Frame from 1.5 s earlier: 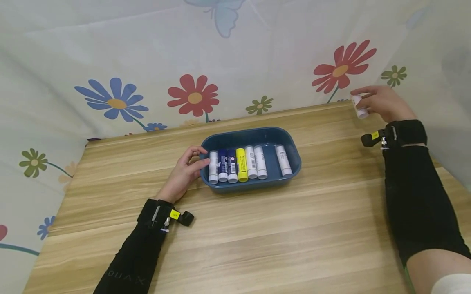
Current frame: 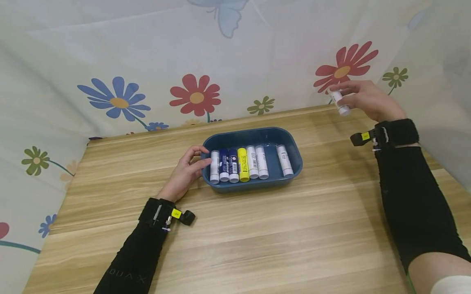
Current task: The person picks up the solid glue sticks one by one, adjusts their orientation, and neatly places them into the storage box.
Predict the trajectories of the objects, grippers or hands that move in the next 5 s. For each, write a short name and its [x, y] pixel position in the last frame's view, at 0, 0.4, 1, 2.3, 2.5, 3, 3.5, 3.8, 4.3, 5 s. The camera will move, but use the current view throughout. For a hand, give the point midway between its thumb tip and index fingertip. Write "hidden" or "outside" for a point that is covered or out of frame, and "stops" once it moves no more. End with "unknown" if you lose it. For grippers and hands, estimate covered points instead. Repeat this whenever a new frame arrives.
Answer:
white glue stick: [339, 101] [337, 100] [328, 97] [305, 105] [300, 107] [290, 113] [280, 123] [275, 125] [275, 134] [276, 151]
right hand: [335, 97] [331, 95] [324, 93] [302, 103] [299, 105] [289, 111] [279, 119] [273, 122] [268, 130] [269, 147]

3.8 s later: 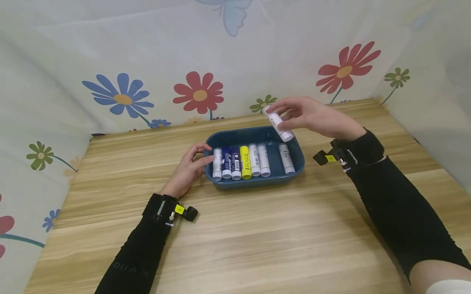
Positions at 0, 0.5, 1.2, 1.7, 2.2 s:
white glue stick: [278, 123] [277, 133] [278, 149] [278, 155] [277, 158]
right hand: [276, 121] [271, 128] [272, 146] [270, 151] [270, 153]

